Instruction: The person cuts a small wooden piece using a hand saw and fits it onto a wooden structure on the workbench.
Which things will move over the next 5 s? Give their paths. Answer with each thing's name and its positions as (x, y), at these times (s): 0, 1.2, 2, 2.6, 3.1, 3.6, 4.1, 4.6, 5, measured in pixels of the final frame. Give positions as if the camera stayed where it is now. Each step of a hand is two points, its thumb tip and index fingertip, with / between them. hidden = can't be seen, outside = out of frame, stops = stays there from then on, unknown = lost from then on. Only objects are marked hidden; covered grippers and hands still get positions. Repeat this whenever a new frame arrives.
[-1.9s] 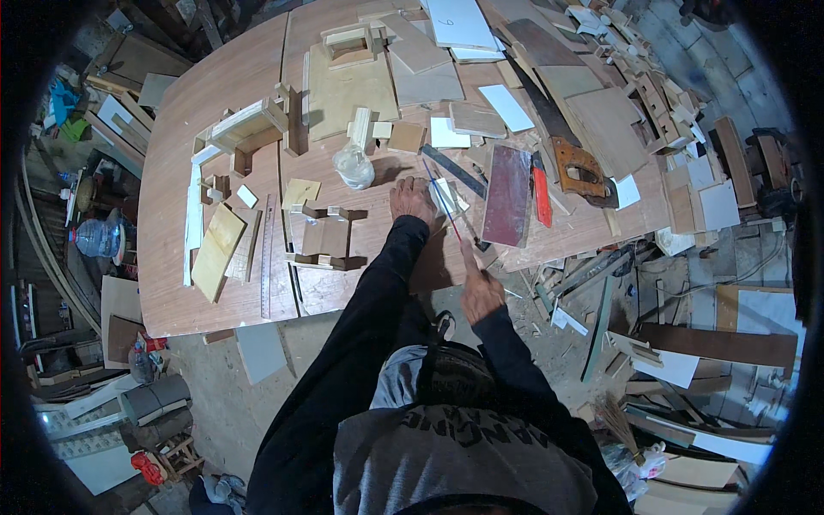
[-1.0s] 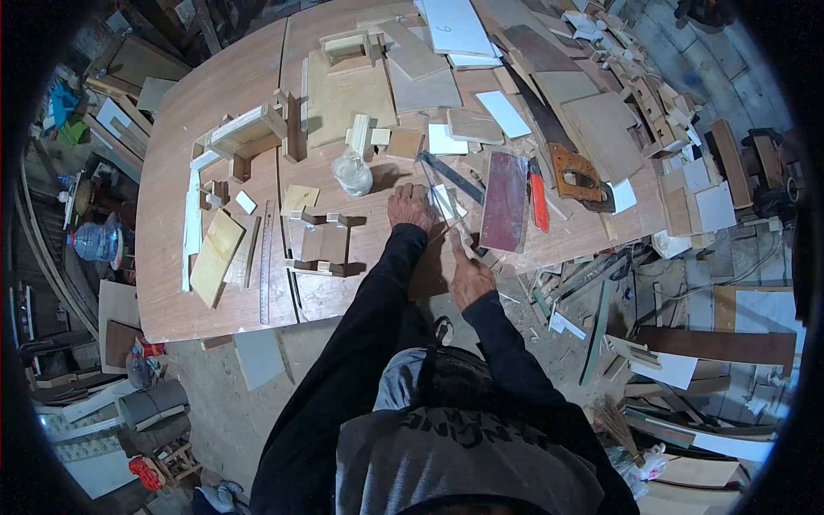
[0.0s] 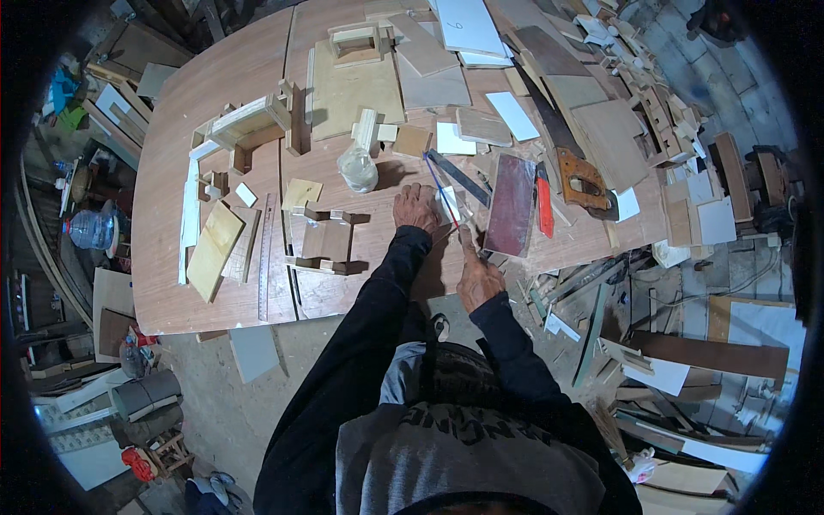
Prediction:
hand saw with blue and red blade: (452, 214) (490, 221) (473, 244) (467, 248) (470, 246) (469, 246) (472, 248) stops
small pale plywood piece: (444, 205) (438, 203) (435, 203) (436, 219) (431, 219) stops
left hand: (431, 202)/(430, 192) (428, 221)/(428, 202) (420, 221)/(420, 204) (421, 212)/(420, 204) (421, 202)/(421, 191) (424, 202)/(421, 192) (424, 202)/(420, 191) (427, 200)/(422, 192) (422, 184)/(409, 192)
right hand: (463, 274)/(469, 233) (491, 273)/(488, 263) (486, 290)/(486, 272) (490, 303)/(488, 269) (490, 303)/(490, 267) (492, 304)/(491, 268) stops

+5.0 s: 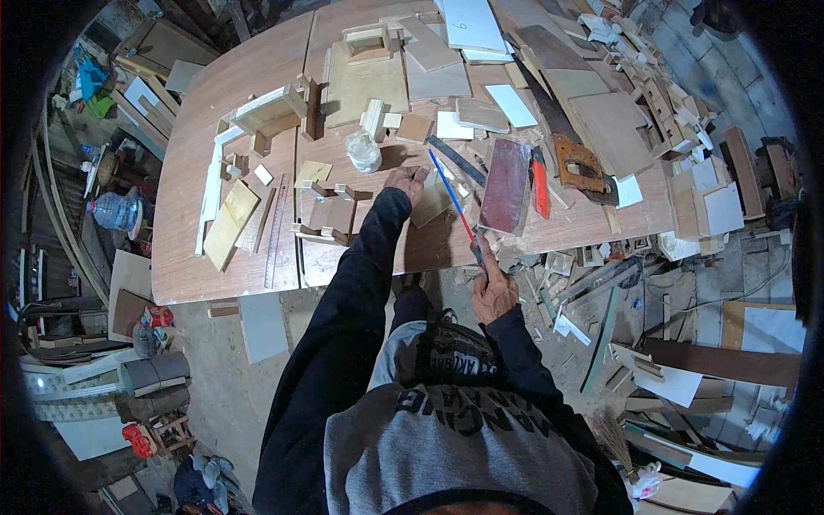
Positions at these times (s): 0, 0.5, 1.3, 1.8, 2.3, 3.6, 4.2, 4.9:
hand saw with blue and red blade: (465, 220) (462, 221) (457, 213) (450, 197) (453, 204) (449, 194) stops
right hand: (483, 273)/(485, 235) (481, 280)/(480, 239) (482, 270)/(473, 232) (471, 251)/(468, 214) (473, 261)/(472, 222) (468, 248)/(467, 208) (466, 257)/(464, 214) (461, 246)/(459, 199)

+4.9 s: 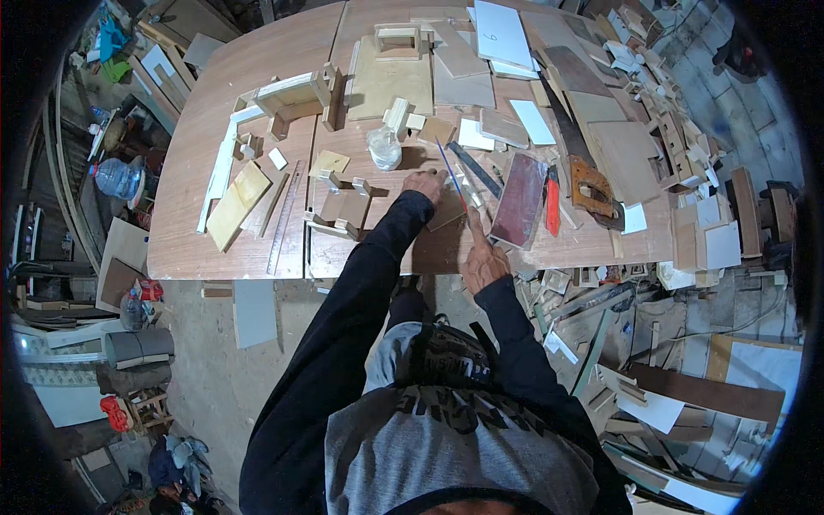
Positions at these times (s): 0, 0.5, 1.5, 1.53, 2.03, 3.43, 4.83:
hand saw with blue and red blade: (462, 200) (457, 187) (466, 204) (469, 208) (457, 184) (467, 205) (465, 200)

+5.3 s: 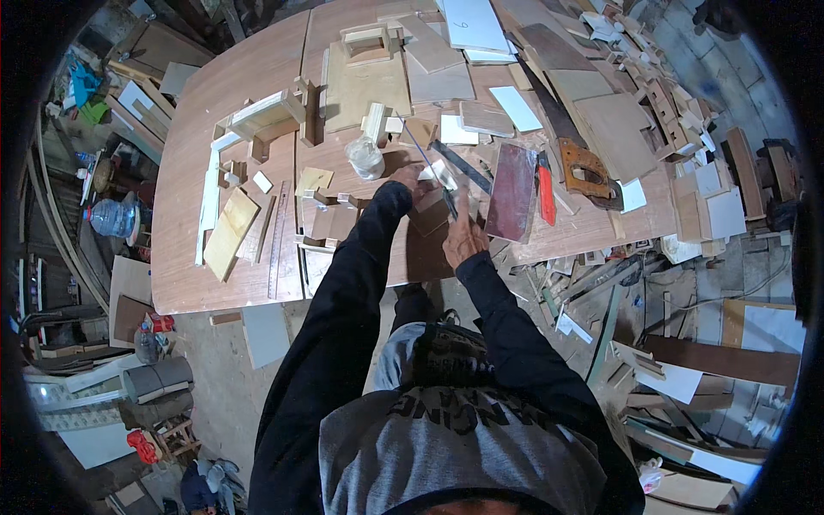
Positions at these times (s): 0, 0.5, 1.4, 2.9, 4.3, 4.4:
hand saw with blue and red blade: (438, 179) (473, 177) (459, 215) (456, 225) (446, 213) (443, 204)
left hand: (437, 186)/(427, 168) (437, 191)/(429, 175) (416, 191)/(412, 169) (424, 183)/(420, 182) stops
right hand: (453, 223)/(464, 191) (486, 225)/(491, 207) (476, 264)/(479, 234) (469, 285)/(477, 241) (462, 272)/(462, 226) (460, 267)/(458, 222)

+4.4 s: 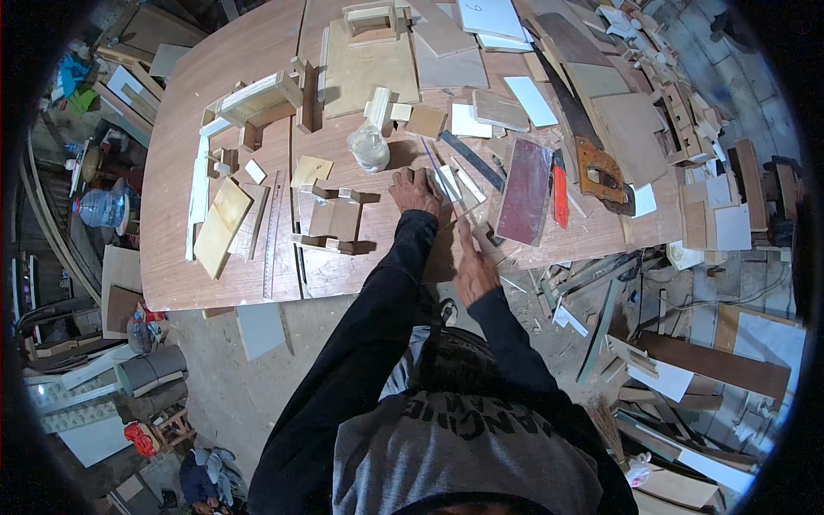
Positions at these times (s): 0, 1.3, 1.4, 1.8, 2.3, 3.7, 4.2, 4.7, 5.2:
hand saw with blue and red blade: (452, 201) (455, 204) (462, 217) (455, 204) (456, 211) (460, 204) (471, 198) (532, 164) (516, 144)
small pale plywood piece: (445, 187) (447, 185) (447, 185) (448, 184) (448, 185) (454, 190) (450, 182) (477, 171) (477, 191)
left hand: (430, 176)/(426, 173) (434, 177)/(430, 171) (433, 176)/(429, 170) (433, 178)/(430, 172) (433, 177)/(429, 172) (437, 185)/(434, 177) (440, 188)/(439, 167) (457, 185)/(463, 170) (478, 210)/(461, 175)
right hand: (468, 268)/(468, 222) (470, 262)/(467, 228) (472, 266)/(470, 231) (470, 263)/(471, 230) (468, 269)/(470, 226) (472, 260)/(485, 227) (487, 256)/(497, 242) (518, 212)/(515, 218) (496, 198)/(501, 210)

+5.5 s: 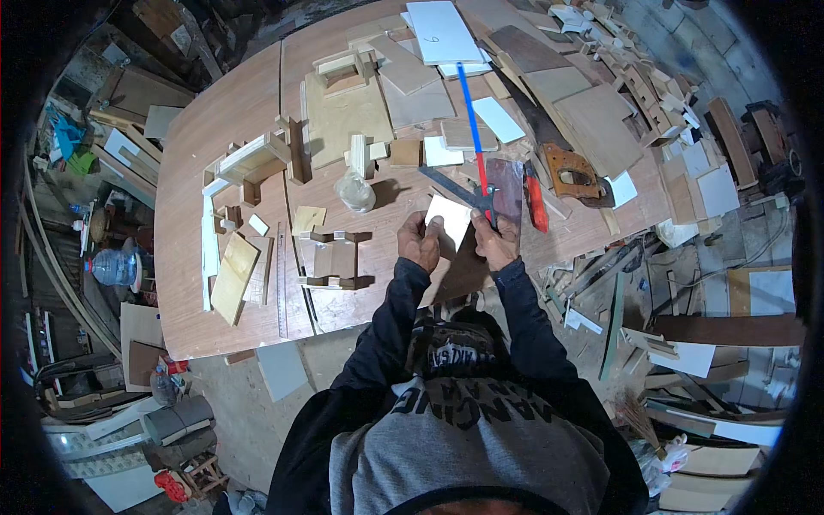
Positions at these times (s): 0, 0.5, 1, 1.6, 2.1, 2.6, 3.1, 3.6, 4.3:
hand saw with blue and red blade: (480, 161) (483, 163) (475, 163) (460, 160) (441, 170) (448, 173) (454, 224) (453, 247) (460, 256)
small pale plywood piece: (448, 223) (440, 224) (437, 226) (438, 234) (438, 248) (438, 253) (424, 223) (428, 232) (434, 238)
left hand: (439, 220)/(437, 216) (437, 220)/(433, 223) (431, 222)/(431, 225) (417, 222)/(436, 223) (431, 242)/(437, 236) (433, 244)/(438, 238) (415, 221)/(410, 216) (419, 231)/(414, 220) (432, 239)/(427, 226)
right hand: (472, 215)/(481, 226) (463, 207)/(471, 213) (458, 210)/(467, 214) (454, 209)/(460, 216) (454, 219)/(462, 225) (460, 226)/(466, 228) (471, 274)/(474, 252) (476, 294)/(478, 273) (482, 309)/(486, 288)

